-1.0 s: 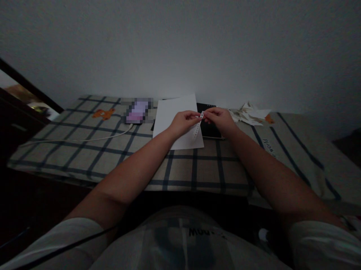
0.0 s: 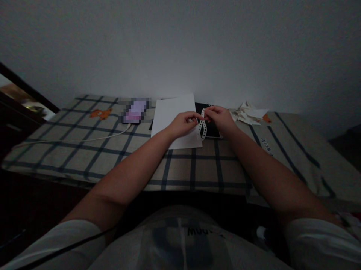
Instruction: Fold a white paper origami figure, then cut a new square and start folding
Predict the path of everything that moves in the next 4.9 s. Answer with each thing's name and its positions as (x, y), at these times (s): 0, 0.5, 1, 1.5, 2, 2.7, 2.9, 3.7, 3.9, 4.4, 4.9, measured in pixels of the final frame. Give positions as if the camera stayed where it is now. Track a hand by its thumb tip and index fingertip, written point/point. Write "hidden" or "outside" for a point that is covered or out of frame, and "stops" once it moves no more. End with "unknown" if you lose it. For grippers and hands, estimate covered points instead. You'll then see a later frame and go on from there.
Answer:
perforated white paper strip: (203, 127) (205, 125) (206, 126) (205, 121) (207, 121) (207, 120) (207, 120) (207, 120) (206, 120) (206, 120) (203, 116)
left hand: (195, 124)/(203, 120) (201, 127)/(205, 123) (202, 131)/(208, 130) (204, 130)/(208, 129) (206, 131)/(209, 130) (205, 131)/(207, 129) (207, 132)/(209, 130) (207, 133)/(208, 133) (207, 132)/(210, 131) (207, 133)/(205, 135) (204, 124)/(206, 123)

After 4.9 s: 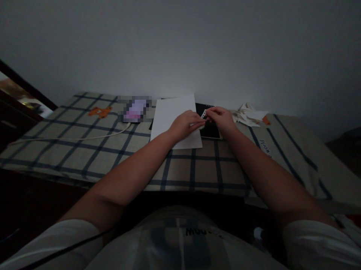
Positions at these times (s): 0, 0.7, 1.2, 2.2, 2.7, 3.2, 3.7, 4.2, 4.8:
left hand: (204, 125)/(206, 124) (200, 117)/(201, 108) (200, 116)/(200, 111) (199, 116)/(199, 116) (200, 117)/(199, 119) (197, 117)/(197, 119) stops
right hand: (204, 111)/(206, 113) (197, 116)/(198, 117) (197, 116)/(198, 118) (198, 117)/(198, 119) (200, 113)/(200, 116) (198, 113)/(200, 114) (199, 114)/(200, 115) (201, 111)/(202, 114) (203, 107)/(205, 110)

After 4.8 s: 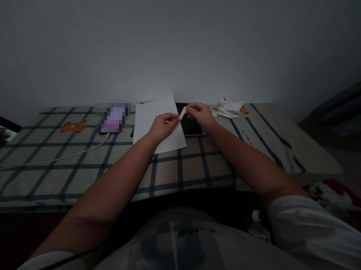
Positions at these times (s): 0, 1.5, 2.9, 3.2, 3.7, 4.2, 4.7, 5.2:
perforated white paper strip: (183, 113) (183, 114) (177, 115) (179, 115) (180, 115) (181, 114) (205, 109) (204, 109)
left hand: (180, 119)/(180, 120) (180, 121)/(183, 114) (177, 116)/(176, 108) (181, 118)/(180, 113) (179, 118)/(178, 121) (178, 118)/(179, 114) (178, 121)/(181, 118) (175, 123)/(175, 121)
right hand: (183, 107)/(185, 110) (186, 107)/(187, 110) (177, 116)/(179, 117) (179, 114)/(181, 115) (179, 116)/(180, 116) (184, 111)/(184, 112) (208, 106)/(206, 104) (193, 113)/(190, 114)

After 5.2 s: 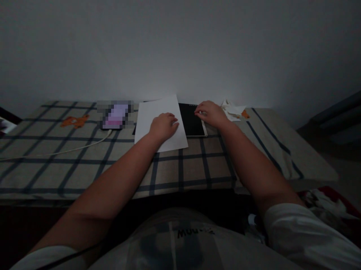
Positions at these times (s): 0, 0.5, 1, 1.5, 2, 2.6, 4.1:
white paper sheet: (160, 123) (163, 123) (163, 121) (168, 122) (174, 119) (178, 130) (185, 128)
left hand: (177, 123)/(177, 121) (188, 135)/(184, 129) (186, 137)/(187, 137) (177, 107)/(177, 112) (182, 111)/(181, 115) (176, 108)/(173, 108) (170, 110)/(168, 110)
right hand: (195, 115)/(192, 115) (187, 127)/(179, 126) (190, 124)/(181, 123) (190, 108)/(189, 101) (185, 111)/(189, 97) (189, 121)/(184, 116) (190, 110)/(191, 113)

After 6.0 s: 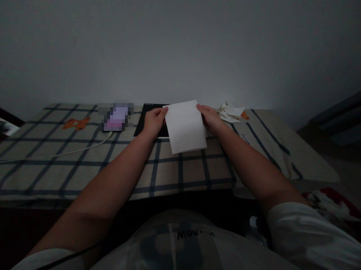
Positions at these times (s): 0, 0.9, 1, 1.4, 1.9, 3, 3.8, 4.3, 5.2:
white paper sheet: (185, 127) (184, 129) (186, 129) (187, 129) (190, 129) (189, 119) (185, 112) (183, 111) (184, 102)
left hand: (168, 107)/(167, 117) (170, 107)/(167, 118) (171, 108)/(167, 118) (172, 108)/(168, 118) (174, 109)/(169, 120) (177, 115)/(174, 117) (172, 112)/(171, 114) stops
right hand: (193, 103)/(196, 113) (194, 105)/(197, 109) (194, 104)/(198, 108) (195, 104)/(199, 106) (197, 101)/(200, 105) (199, 103)/(201, 107) (196, 104)/(199, 109) (195, 104)/(198, 110) (194, 105)/(196, 110)

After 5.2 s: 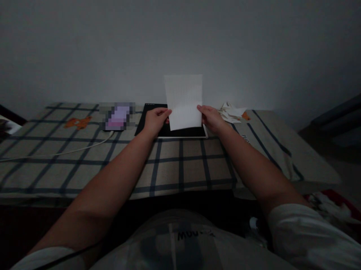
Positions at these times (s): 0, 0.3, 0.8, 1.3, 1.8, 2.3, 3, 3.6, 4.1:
right hand: (195, 105)/(197, 110) (194, 108)/(196, 110) (195, 106)/(197, 109) (193, 111)/(195, 111) (193, 110)/(196, 111) (193, 110)/(195, 111) (193, 109)/(195, 110) (192, 109)/(193, 111) (191, 113)/(196, 114)

